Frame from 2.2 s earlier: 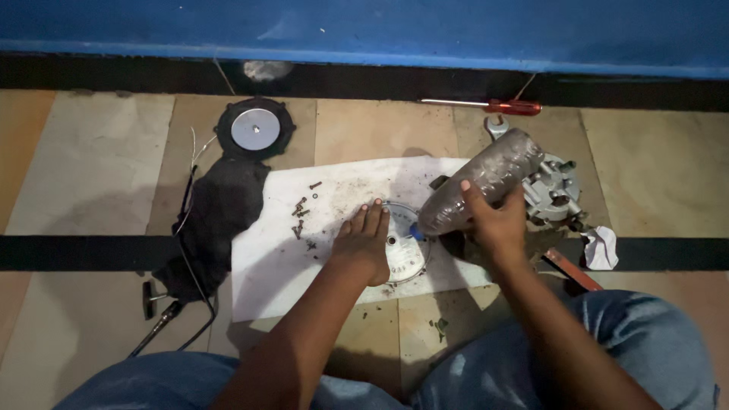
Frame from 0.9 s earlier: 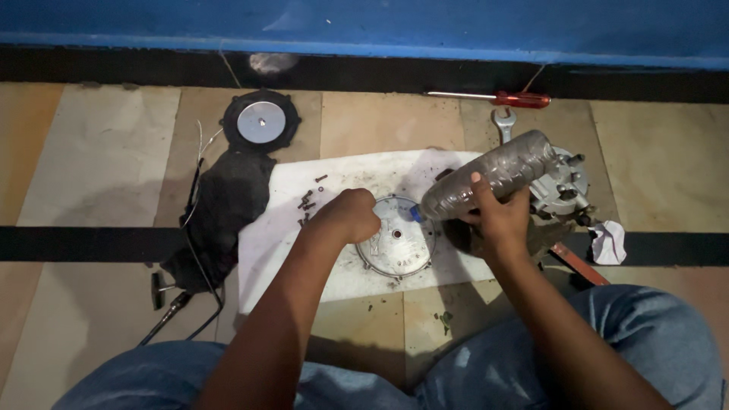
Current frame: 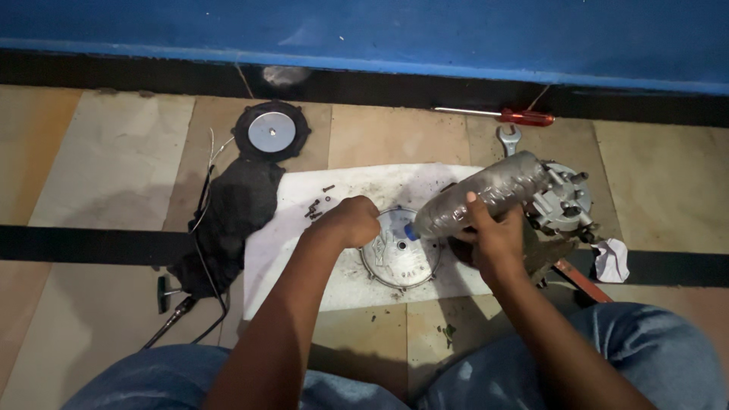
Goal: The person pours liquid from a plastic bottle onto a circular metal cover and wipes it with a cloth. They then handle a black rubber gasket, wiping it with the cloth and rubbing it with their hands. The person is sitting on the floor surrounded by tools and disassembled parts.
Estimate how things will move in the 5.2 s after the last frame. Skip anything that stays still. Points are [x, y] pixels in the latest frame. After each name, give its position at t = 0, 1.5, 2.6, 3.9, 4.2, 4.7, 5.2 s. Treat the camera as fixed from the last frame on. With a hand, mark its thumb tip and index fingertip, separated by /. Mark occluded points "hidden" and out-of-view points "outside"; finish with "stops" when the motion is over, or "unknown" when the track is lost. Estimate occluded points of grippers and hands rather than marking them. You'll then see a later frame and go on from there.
clear plastic bottle with blue cap: [480, 195] [501, 186] [495, 189] [486, 197] [492, 200] [481, 200] [478, 202]
left hand: [367, 228]/[374, 226] [365, 227]/[372, 225] [391, 270]/[397, 209] [396, 276]/[377, 213] [397, 235]/[383, 210] [391, 230]/[374, 216] [391, 231]/[373, 219]
right hand: [472, 196]/[481, 189] [483, 187]/[511, 172] [491, 190]/[498, 190] [508, 187]/[485, 188] [521, 186]/[493, 189] [495, 187]/[480, 193] [484, 193]/[482, 196]

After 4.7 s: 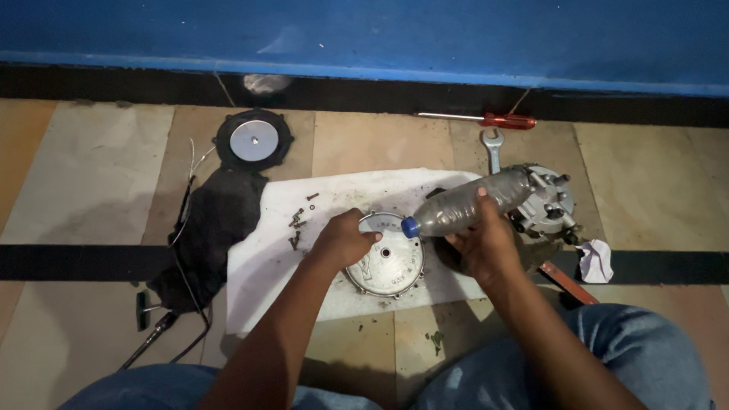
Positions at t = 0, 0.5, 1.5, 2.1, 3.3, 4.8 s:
circular silver metal cover: [385, 253] [386, 253] [386, 254] [385, 253] [359, 208] [350, 179]
left hand: [380, 236]/[363, 222] [380, 236]/[362, 225] [384, 245]/[362, 223] [387, 249]/[362, 218] [359, 171]/[353, 172] [334, 185]/[336, 170]
right hand: [483, 191]/[469, 196] [472, 197]/[471, 199] [470, 196]/[467, 200] [471, 197]/[467, 204] [487, 190]/[473, 190] [497, 181]/[468, 190]

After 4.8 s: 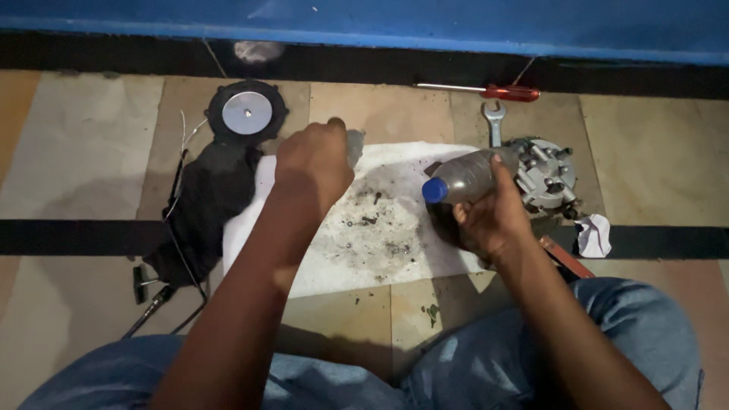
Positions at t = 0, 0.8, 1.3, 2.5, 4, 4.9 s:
clear plastic bottle with blue cap: [470, 177] [470, 177] [470, 176] [492, 165] [488, 170] [487, 174]
circular silver metal cover: [349, 154] [329, 156] [295, 180] [288, 185] stops
stained white sheet: [353, 220] [353, 220] [353, 220] [370, 209] [378, 187] [367, 210]
left hand: [333, 160]/[334, 145] [324, 172]/[313, 151] [293, 164]/[267, 140] [387, 262]/[392, 259] [392, 219]/[388, 216] [386, 238]/[381, 209]
right hand: [496, 156]/[468, 166] [496, 158]/[466, 167] [496, 156]/[467, 167] [522, 145]/[484, 157] [518, 151]/[484, 160] [514, 155]/[482, 164]

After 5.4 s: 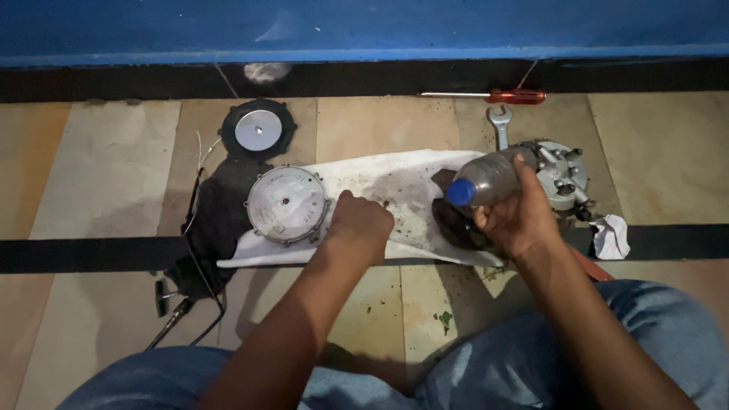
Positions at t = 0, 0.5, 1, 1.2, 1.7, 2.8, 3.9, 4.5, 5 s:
clear plastic bottle with blue cap: [492, 177] [492, 178] [492, 178] [490, 178] [488, 180] [488, 181] [490, 180] [512, 178] [445, 143]
circular silver metal cover: [286, 203] [286, 203] [286, 203] [286, 203] [286, 203] [286, 203] [302, 194] [317, 193] [315, 217]
stained white sheet: [364, 210] [366, 207] [369, 209] [368, 209] [369, 209] [362, 233] stops
left hand: [368, 251]/[373, 241] [374, 214]/[379, 207] [366, 270]/[360, 226] [364, 260]/[360, 222] [355, 233]/[362, 218] [349, 207]/[358, 197] [329, 215]/[270, 158] [321, 190]/[298, 151] [315, 186]/[325, 161]
right hand: [521, 157]/[489, 167] [520, 158]/[489, 165] [519, 157]/[488, 165] [519, 159]/[488, 167] [516, 159]/[484, 168] [515, 162]/[484, 172] [516, 160]/[484, 170] [529, 168]/[506, 173] [457, 119]/[437, 132]

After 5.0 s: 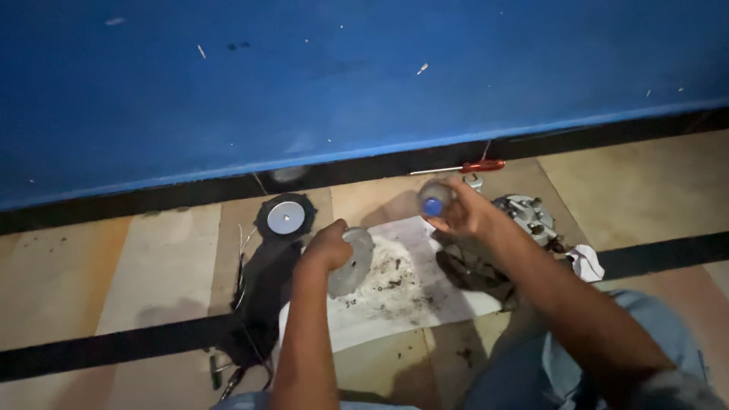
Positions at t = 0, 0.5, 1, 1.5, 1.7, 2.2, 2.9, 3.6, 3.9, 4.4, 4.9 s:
clear plastic bottle with blue cap: [436, 199] [379, 199] [377, 182] stops
circular silver metal cover: [351, 263] [343, 259] [348, 258] [374, 247] [410, 246] [428, 234] [434, 243] [438, 237] [453, 241] [433, 240] [438, 280]
dark brown wiping cloth: [475, 264] [475, 264] [475, 264] [464, 267] [471, 261] [488, 268] [464, 265] [461, 263] [486, 259] [479, 266] [459, 302]
left hand: [341, 245]/[345, 226] [341, 243]/[343, 222] [344, 239]/[344, 222] [367, 224]/[360, 214] [390, 234]/[379, 224] [390, 240]/[391, 232] [410, 251]/[409, 244] [409, 244]/[409, 237] [432, 252]/[425, 242] [403, 241]/[402, 233] [430, 265]/[428, 253]
right hand: [442, 180]/[428, 193] [394, 199]/[392, 184] [381, 209]/[361, 202] [482, 271]/[485, 238] [494, 242]/[496, 237] [509, 237]/[489, 232] [451, 260]/[463, 230] [454, 256]/[457, 231] [491, 233]/[485, 253] [475, 254]/[471, 258] [453, 285]/[459, 252]

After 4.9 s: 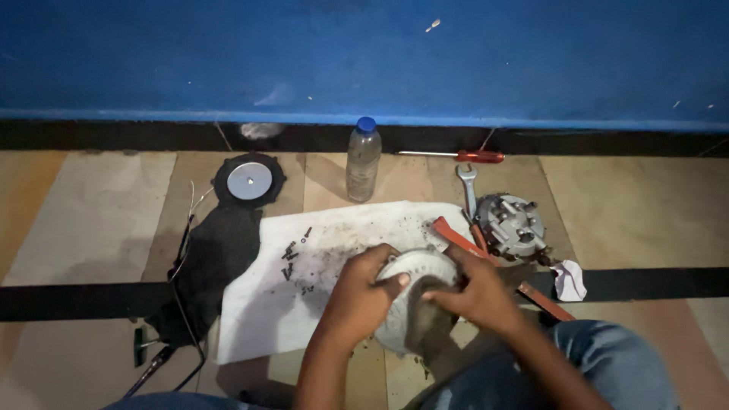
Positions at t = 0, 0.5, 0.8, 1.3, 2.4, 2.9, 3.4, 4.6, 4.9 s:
circular silver metal cover: [415, 301] [424, 263] [404, 265] [420, 281] [410, 289] [419, 302] [400, 265] [383, 246] [396, 240]
dark brown wiping cloth: [434, 317] [444, 288] [425, 306] [446, 297] [412, 312] [450, 296] [435, 287] [432, 294] [427, 294]
left hand: [408, 278]/[408, 263] [382, 243]/[395, 251] [351, 236]/[361, 227] [389, 241]/[393, 264] [396, 257]/[411, 255] [411, 267]/[414, 282] [349, 247]/[364, 240] [329, 247]/[347, 233] [344, 249]/[361, 238]
right hand: [430, 297]/[444, 259] [474, 247]/[464, 221] [461, 296]/[451, 222] [470, 255]/[478, 212] [415, 287]/[429, 249] [461, 241]/[460, 248] [452, 250]/[443, 258] [446, 258]/[435, 250] [438, 264]/[448, 255]

